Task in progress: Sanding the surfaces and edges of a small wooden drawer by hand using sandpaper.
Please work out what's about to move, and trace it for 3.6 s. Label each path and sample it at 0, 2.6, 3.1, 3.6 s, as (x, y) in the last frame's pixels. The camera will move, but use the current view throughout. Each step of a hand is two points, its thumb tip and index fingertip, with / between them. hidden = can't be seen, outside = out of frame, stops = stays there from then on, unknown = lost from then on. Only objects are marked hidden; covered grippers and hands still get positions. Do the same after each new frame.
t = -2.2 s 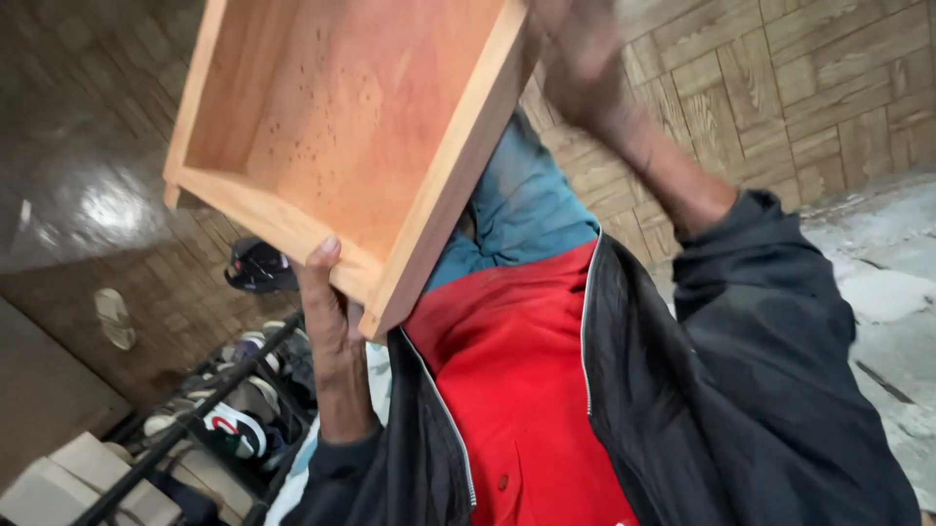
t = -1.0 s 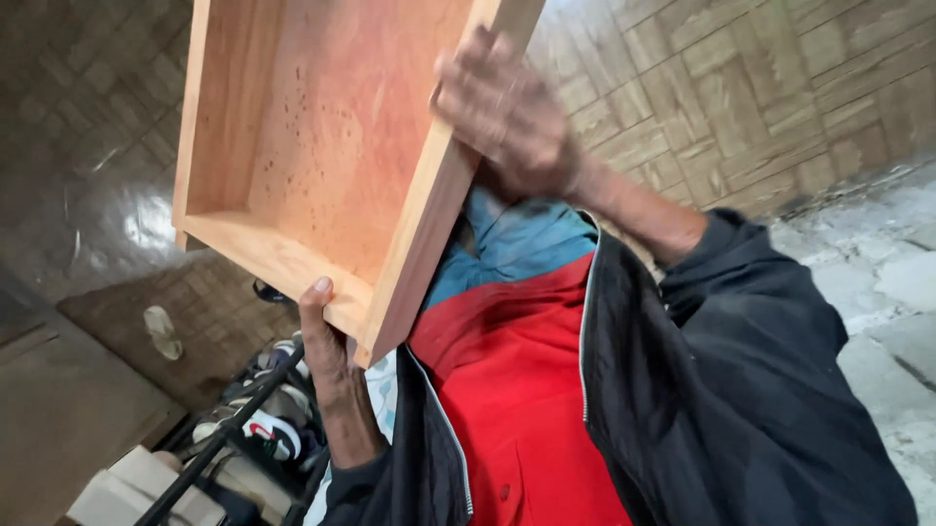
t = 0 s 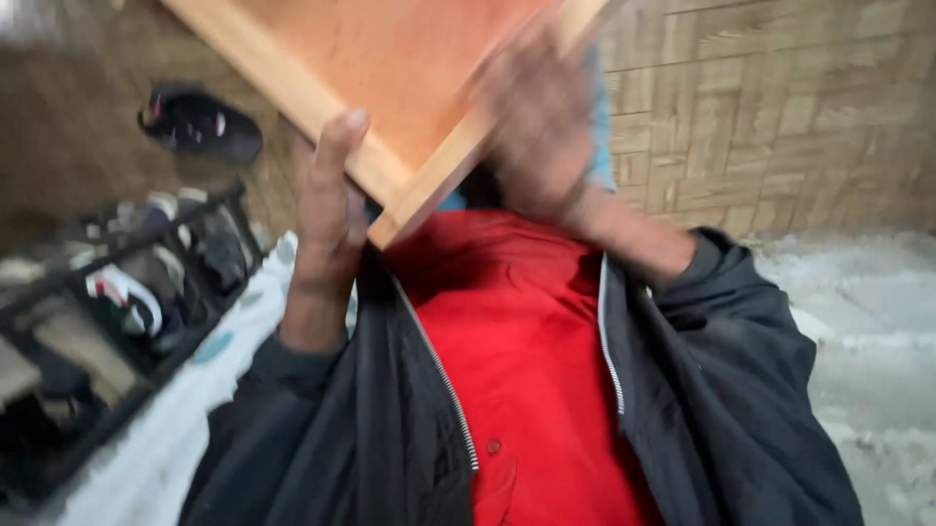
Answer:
small wooden drawer: (392, 73) outside outside (379, 18)
left hand: (353, 124)/(328, 106) (348, 131)/(319, 74) (356, 138)/(323, 82) (346, 129)/(306, 79)
right hand: (547, 96)/(543, 98) outside outside outside

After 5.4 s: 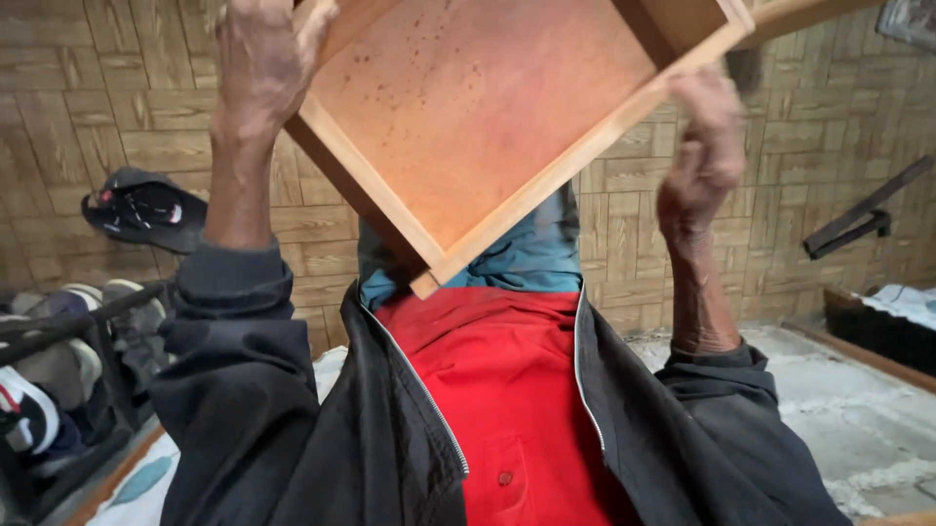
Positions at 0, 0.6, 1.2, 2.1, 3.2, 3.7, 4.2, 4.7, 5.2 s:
small wooden drawer: (490, 102) (492, 119) (473, 119) (500, 135) (466, 101) (481, 98) (489, 106) (490, 102) (483, 88)
piece of brown sandpaper: hidden (689, 1) (709, 82) (734, 186) outside (664, 34) (616, 174) (628, 166) (639, 158)
left hand: (334, 11)/outside (367, 167)/(338, 157) (362, 67)/(327, 83) outside (323, 129)/(282, 92) (356, 152)/(293, 94) (372, 148)/(301, 108) (367, 144)/(299, 102) (368, 149)/(316, 109)
right hand: (691, 127)/(670, 89) (685, 11)/outside outside (771, 186)/(791, 170) outside (597, 193)/(572, 173) (622, 177)/(605, 169) (617, 181)/(613, 192) (648, 166)/(628, 150)

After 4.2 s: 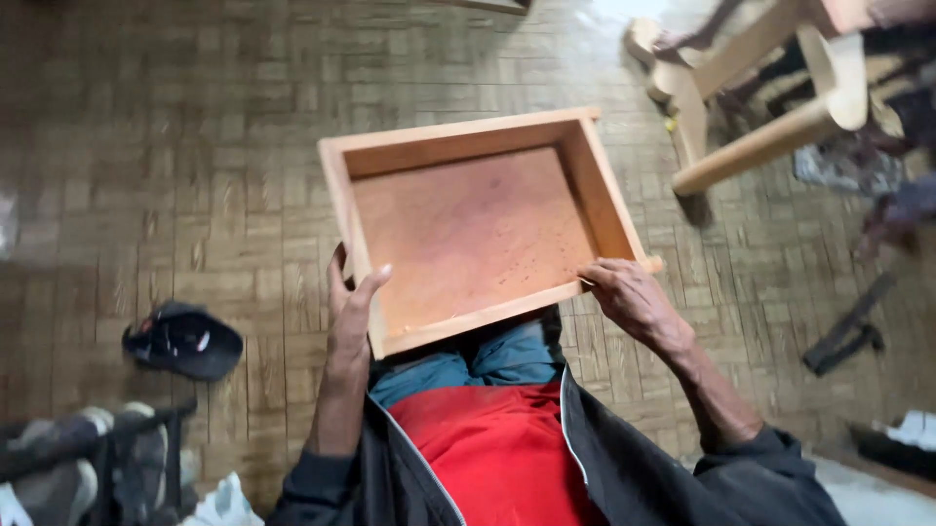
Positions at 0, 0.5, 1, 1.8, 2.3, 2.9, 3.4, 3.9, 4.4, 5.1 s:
small wooden drawer: (480, 231) (480, 228) (474, 219) (489, 233) (485, 229) (496, 259) (490, 256) (484, 222) (499, 218) (500, 215)
piece of brown sandpaper: (588, 282) (597, 276) (606, 270) hidden hidden hidden (618, 270) hidden hidden hidden
left hand: (392, 261)/(340, 237) (387, 259)/(338, 234) (388, 264)/(349, 239) (399, 276)/(358, 252) (392, 267)/(354, 240) (402, 264)/(364, 241) (407, 258)/(370, 237) (408, 265)/(368, 241) (402, 253)/(367, 238) (413, 251)/(367, 233)
right hand: (593, 284)/(578, 279) (588, 285)/(586, 295) (614, 277)/(596, 265) (549, 333)/(519, 312) (510, 326)/(474, 311) (591, 299)/(559, 271) (618, 272)/(600, 258) (483, 318)/(460, 304) (435, 335)/(421, 321) (480, 324)/(459, 306)

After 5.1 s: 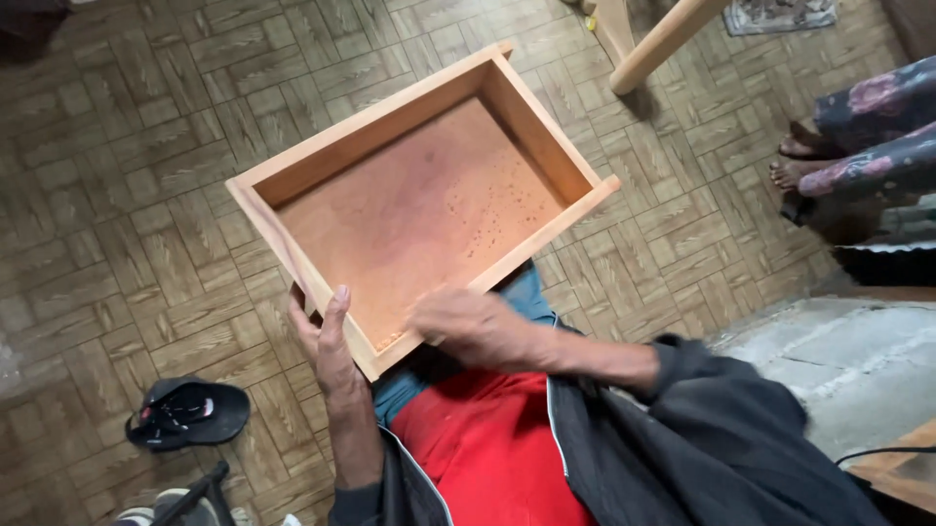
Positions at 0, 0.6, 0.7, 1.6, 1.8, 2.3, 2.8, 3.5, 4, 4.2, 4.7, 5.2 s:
piece of brown sandpaper: hidden hidden hidden hidden hidden hidden hidden hidden hidden hidden (534, 250) (487, 294)
right hand: (434, 332)/(406, 322) (388, 368)/(378, 353) (415, 348)/(391, 327) (531, 257)/(510, 230) (411, 374)/(379, 346) (519, 254)/(493, 242) (531, 257)/(510, 238) (567, 241)/(535, 219) (566, 228)/(535, 212) (507, 263)/(479, 251) (533, 255)/(506, 239) (467, 310)/(439, 296)

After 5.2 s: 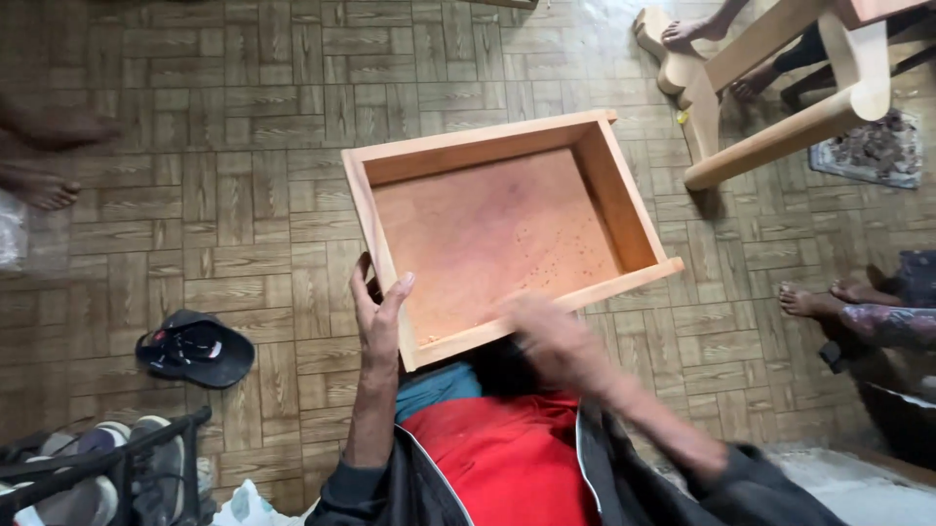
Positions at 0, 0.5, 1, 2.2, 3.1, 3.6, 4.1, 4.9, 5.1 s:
small wooden drawer: (505, 234) (486, 243) (494, 239) (570, 272) (594, 282) (596, 260) (579, 258) (647, 239) (621, 240)
piece of brown sandpaper: (547, 324) (484, 355) hidden hidden (671, 322) (749, 253) (757, 249) (521, 306) (485, 322)
left hand: (412, 268)/(363, 247) (398, 280)/(370, 256) (413, 279)/(374, 249) (513, 374)/(470, 380) (456, 284)/(441, 323) (399, 250)/(442, 295) (387, 242)/(425, 287) (409, 214)/(455, 208) (383, 205)/(442, 187)
right hand: (521, 333)/(500, 311) (500, 367)/(470, 324) (581, 315)/(564, 294) (550, 380)/(522, 337) (667, 304)/(656, 249) (763, 226)/(762, 198) (778, 237)/(767, 201) (535, 290)/(526, 261) (506, 304)/(482, 260)

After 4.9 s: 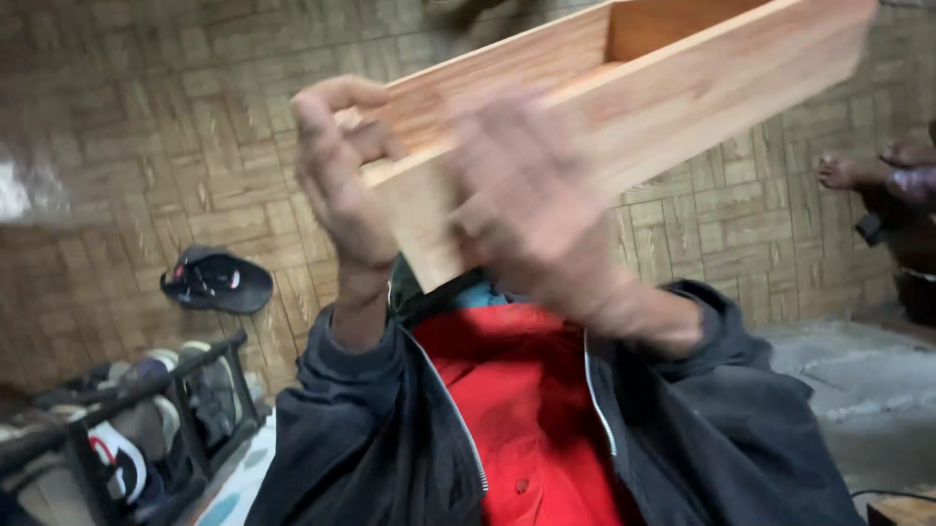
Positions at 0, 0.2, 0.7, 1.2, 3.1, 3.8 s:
small wooden drawer: (614, 110) (576, 115) (580, 134) (585, 122) (569, 123) (563, 106)
piece of brown sandpaper: (468, 212) (423, 234) (418, 247) (428, 242) hidden hidden
left hand: (297, 111)/(376, 97) (251, 102)/(353, 70) (295, 114)/(375, 84) (313, 102)/(382, 87) (304, 55)/(367, 90) (324, 15)/(400, 83)
right hand: (482, 191)/(470, 156) (445, 211)/(409, 161) (415, 196)/(396, 153) (432, 198)/(398, 151) unknown

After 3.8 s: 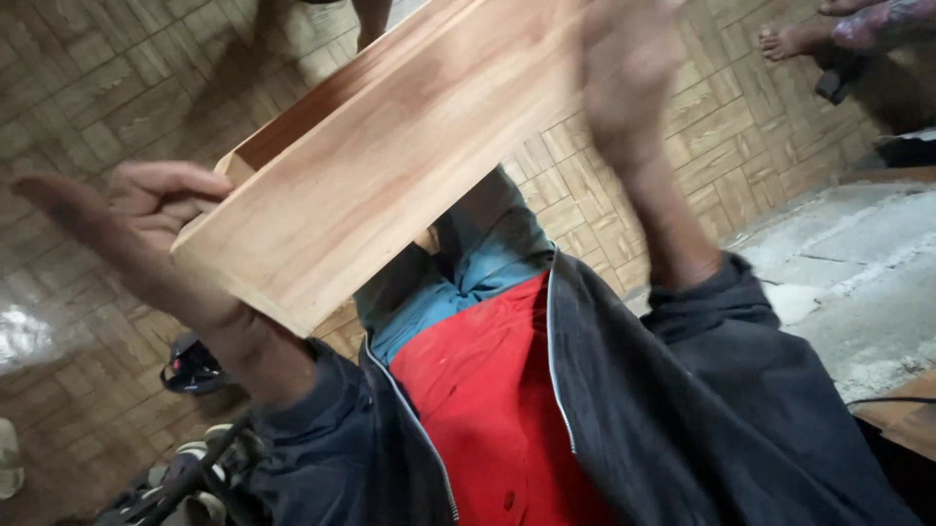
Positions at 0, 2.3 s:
small wooden drawer: (395, 153) (315, 91)
left hand: (44, 199)/(213, 195) (54, 95)/(127, 60)

